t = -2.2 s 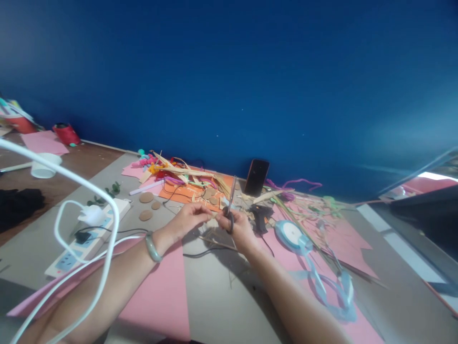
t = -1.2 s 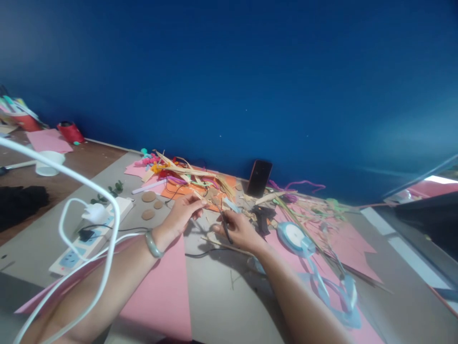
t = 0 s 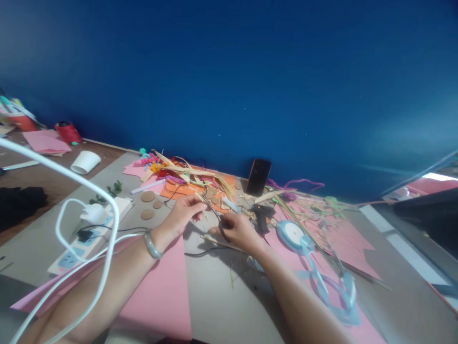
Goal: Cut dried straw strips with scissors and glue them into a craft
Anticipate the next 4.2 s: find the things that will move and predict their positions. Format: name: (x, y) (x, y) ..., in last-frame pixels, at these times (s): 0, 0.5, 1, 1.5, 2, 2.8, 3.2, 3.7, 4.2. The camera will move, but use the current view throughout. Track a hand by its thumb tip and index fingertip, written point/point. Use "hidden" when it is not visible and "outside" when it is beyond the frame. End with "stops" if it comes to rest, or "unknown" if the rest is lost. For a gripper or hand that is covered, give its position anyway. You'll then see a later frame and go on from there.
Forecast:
black-handled scissors: (218, 219) (222, 217) (220, 224) (219, 223) (218, 223) (218, 222) (222, 214) (231, 209) (227, 210)
short dried straw strip: (201, 199) (204, 203) (208, 205) (208, 205) (207, 204) (207, 203) (206, 203) (215, 220) (211, 211)
left hand: (207, 205)/(206, 209) (205, 204)/(207, 212) (208, 207)/(208, 216) (208, 207)/(209, 217) (207, 207)/(206, 215) (208, 206)/(206, 217) (208, 208)/(205, 217) (214, 225)/(213, 225) (212, 210)/(207, 215)
right hand: (212, 228)/(232, 231) (212, 227)/(222, 228) (209, 234)/(221, 235) (208, 232)/(224, 235) (207, 234)/(220, 234) (207, 231)/(224, 236) (211, 224)/(226, 233) (216, 221)/(221, 222) (215, 222)/(221, 227)

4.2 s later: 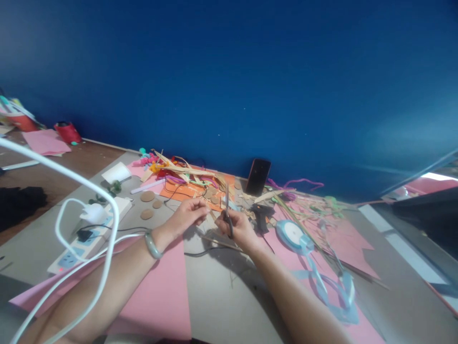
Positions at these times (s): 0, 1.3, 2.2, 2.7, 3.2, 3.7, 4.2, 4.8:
black-handled scissors: (227, 210) (218, 212) (215, 215) (215, 215) (216, 218) (230, 204) (227, 207) (227, 207)
short dried straw strip: (210, 211) (199, 198) (198, 198) (198, 198) (197, 198) (202, 205) (208, 212) (211, 211)
left hand: (212, 210)/(207, 215) (206, 205)/(198, 208) (206, 208)/(200, 210) (206, 208)/(200, 210) (206, 208)/(200, 210) (213, 211)/(206, 217) (216, 217)/(208, 222) (213, 211)/(207, 214)
right hand: (215, 222)/(221, 227) (214, 222)/(225, 223) (211, 226)/(227, 230) (212, 225)/(228, 232) (214, 225)/(231, 231) (217, 215)/(223, 222) (213, 219)/(219, 224) (214, 219)/(219, 225)

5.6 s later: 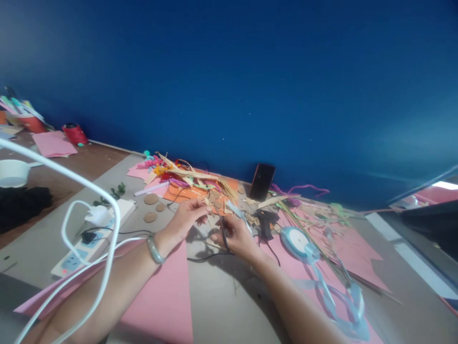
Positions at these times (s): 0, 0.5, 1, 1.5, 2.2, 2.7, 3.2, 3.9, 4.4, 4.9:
short dried straw strip: (208, 204) (206, 204) (207, 204) (207, 204) (208, 204) (208, 200) (208, 200) (212, 209) (213, 211) (213, 216)
right hand: (213, 236)/(219, 230) (212, 236)/(225, 236) (211, 235)/(225, 236) (211, 234)/(228, 236) (211, 231)/(229, 237) (215, 223)/(227, 235) (213, 230)/(219, 232) (211, 236)/(225, 241) (209, 238)/(225, 243) (213, 227)/(224, 238)

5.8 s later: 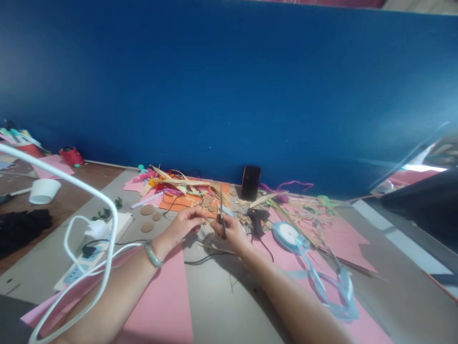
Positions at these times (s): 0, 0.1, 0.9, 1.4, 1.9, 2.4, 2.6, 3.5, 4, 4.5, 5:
black-handled scissors: (221, 211) (221, 210) (219, 213) (219, 214) (213, 225) (212, 225) (211, 225) (220, 213) stops
short dried straw strip: (210, 219) (208, 218) (207, 221) (207, 219) (200, 212) (204, 213) (203, 213) (206, 217) stops
left hand: (206, 220)/(206, 218) (205, 217)/(206, 216) (207, 216)/(205, 223) (209, 217)/(205, 224) (201, 210)/(201, 214) (203, 212)/(203, 217) (204, 211)/(202, 217) (206, 215)/(201, 220) (206, 214)/(204, 222) (202, 213)/(206, 220) (207, 221)/(209, 215)
right hand: (211, 222)/(216, 228) (211, 222)/(216, 229) (207, 223)/(214, 233) (208, 223)/(214, 233) (204, 236)/(211, 234) (202, 237)/(213, 237) (203, 236)/(213, 237) (208, 223)/(214, 228) (210, 224)/(215, 231) (212, 222)/(216, 228) (212, 224)/(221, 230)

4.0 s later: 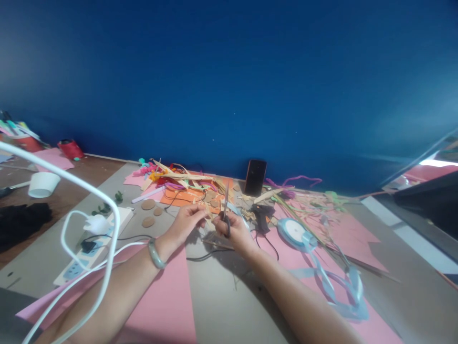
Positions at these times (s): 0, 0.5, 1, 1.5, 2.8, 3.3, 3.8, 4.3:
black-handled scissors: (225, 209) (227, 206) (224, 208) (222, 210) (215, 218) (215, 219) (217, 220) (222, 217)
short dried straw strip: (211, 216) (212, 215) (212, 217) (212, 213) (202, 205) (202, 203) stops
left hand: (210, 211)/(207, 219) (206, 210)/(210, 217) (210, 218)/(213, 212) (209, 212)/(208, 210) (204, 208)/(201, 207) (204, 208)/(201, 208) (204, 208)/(201, 208) (203, 204)/(201, 208)
right hand: (214, 222)/(218, 228) (216, 219)/(220, 225) (216, 221)/(225, 227) (215, 221)/(225, 233) (210, 232)/(226, 232) (210, 231)/(227, 232) (212, 230)/(230, 232) (213, 224)/(228, 230)

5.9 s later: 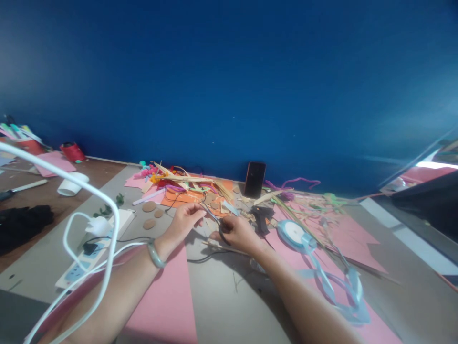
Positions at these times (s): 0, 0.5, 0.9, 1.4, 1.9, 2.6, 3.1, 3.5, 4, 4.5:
black-handled scissors: (216, 221) (217, 221) (218, 221) (248, 201) (243, 207) (230, 225) (229, 216) (225, 216) (231, 216) (231, 216)
short dried straw strip: (203, 207) (203, 208) (204, 207) (203, 209) (212, 233) hidden hidden hidden hidden hidden
left hand: (206, 211)/(207, 216) (207, 211)/(207, 215) (208, 210)/(207, 216) (202, 207)/(200, 212) (210, 232)/(212, 233) (202, 241)/(201, 245) (206, 238)/(205, 240) (206, 237)/(207, 241) (203, 230)/(212, 231) (202, 232)/(211, 237)
right hand: (212, 234)/(230, 233) (212, 233)/(231, 233) (216, 230)/(233, 233) (239, 203)/(242, 215) (235, 206)/(237, 214) (222, 237)/(227, 243) (224, 222)/(226, 226) (223, 223)/(226, 228) (222, 221)/(225, 225) (220, 221)/(225, 225)

